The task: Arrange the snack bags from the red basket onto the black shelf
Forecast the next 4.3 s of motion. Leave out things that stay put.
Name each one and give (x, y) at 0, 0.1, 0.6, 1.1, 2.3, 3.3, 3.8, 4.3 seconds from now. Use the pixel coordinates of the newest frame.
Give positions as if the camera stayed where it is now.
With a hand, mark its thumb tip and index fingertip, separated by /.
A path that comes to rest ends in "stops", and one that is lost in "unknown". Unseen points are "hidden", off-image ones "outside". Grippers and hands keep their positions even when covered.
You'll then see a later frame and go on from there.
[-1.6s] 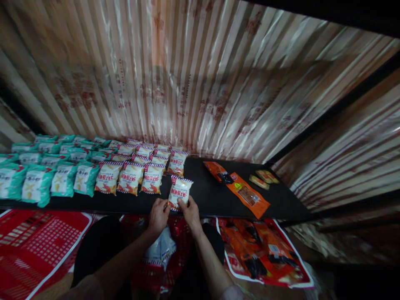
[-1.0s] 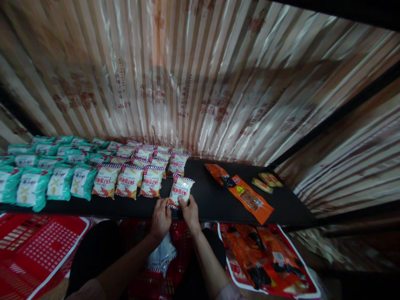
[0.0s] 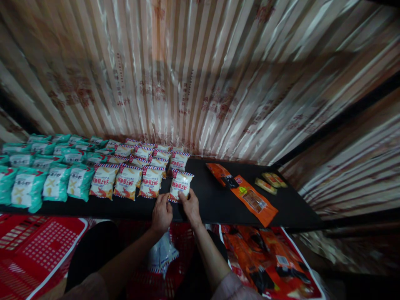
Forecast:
white and red snack bag with striped edges: (180, 187) (180, 186) (180, 183) (178, 179) (177, 174) stops
left hand: (167, 204)/(170, 194) (167, 203)/(170, 194) (168, 202)/(170, 190) (170, 200)/(169, 187) (171, 198)/(169, 184) (173, 199)/(177, 184) stops
right hand: (180, 192)/(182, 190) (180, 191)/(181, 190) (180, 188)/(181, 186) (178, 183)/(179, 182) (176, 179)/(179, 176) (181, 179)/(183, 172) (178, 181)/(181, 175) (179, 182)/(184, 176)

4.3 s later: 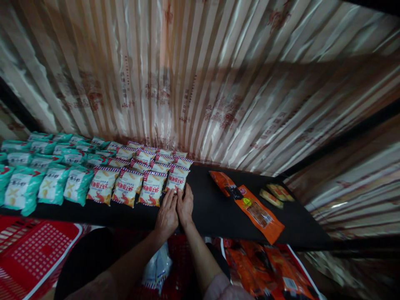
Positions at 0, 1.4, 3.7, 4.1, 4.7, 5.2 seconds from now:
left hand: (175, 207)/(178, 194) (168, 253)/(173, 244) (141, 279)/(147, 260) (141, 278)/(148, 260) (145, 282)/(150, 263) (149, 287)/(153, 266)
right hand: (180, 190)/(186, 183) (171, 245)/(163, 232) unknown

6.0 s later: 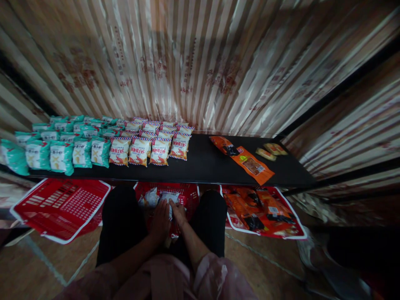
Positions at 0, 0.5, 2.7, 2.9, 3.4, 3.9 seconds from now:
left hand: (166, 220)/(169, 205) (164, 214)/(168, 203) (164, 215)/(169, 204) (166, 214)/(170, 204) (169, 210)/(172, 203) unknown
right hand: (170, 199)/(172, 207) (170, 198)/(170, 207) (177, 198)/(175, 199) (178, 197)/(180, 193) (176, 198)/(171, 198) (173, 199)/(167, 208)

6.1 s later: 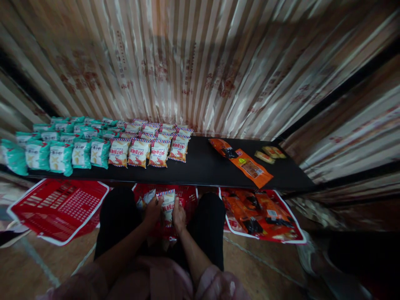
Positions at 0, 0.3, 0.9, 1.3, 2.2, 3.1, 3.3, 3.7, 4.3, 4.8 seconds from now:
white and red snack bag with striped edges: (167, 207) (167, 207) (170, 206) (168, 207) (171, 206) (177, 193) (178, 190) (181, 181) (184, 172) (185, 166)
left hand: (161, 197)/(161, 205) (162, 197)/(162, 204) (167, 206)/(169, 206) (164, 205)/(165, 205) (165, 207)/(168, 206) (170, 204)/(171, 192) (170, 201)/(172, 189) (173, 193)/(173, 182) (175, 181)/(175, 173) (176, 176)/(177, 169)
right hand: (178, 198)/(169, 206) (176, 200)/(171, 204) (179, 201)/(174, 204) (177, 203)/(170, 204) (177, 205)/(174, 207) (182, 193)/(179, 195) (182, 192)/(180, 191) (184, 184)/(183, 182) (186, 174)/(187, 171) (187, 169)/(188, 166)

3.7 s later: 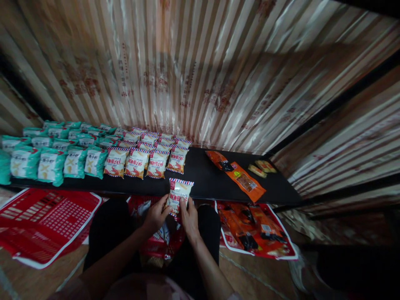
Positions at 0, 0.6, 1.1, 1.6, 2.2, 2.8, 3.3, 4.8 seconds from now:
white and red snack bag with striped edges: (179, 195) (182, 185) (183, 179) (183, 174) (181, 169) (179, 166) stops
left hand: (170, 207)/(171, 195) (172, 195)/(173, 185) (174, 188)/(174, 181) (173, 188)/(175, 179) (170, 191)/(174, 179) (168, 189)/(172, 177) (168, 189)/(172, 177) (172, 176)/(176, 167)
right hand: (183, 199)/(180, 196) (185, 188)/(185, 184) (185, 182)/(186, 178) (185, 177)/(187, 174) (182, 172)/(185, 169) (181, 169)/(181, 168) (181, 168)/(184, 164) (178, 170)/(185, 163)

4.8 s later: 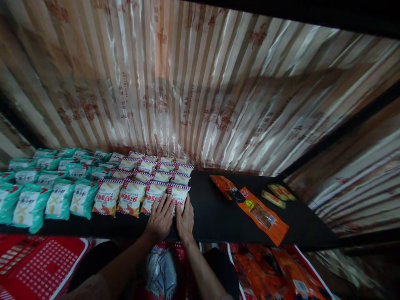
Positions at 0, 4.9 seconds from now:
left hand: (172, 214)/(176, 202) (148, 296)/(156, 270)

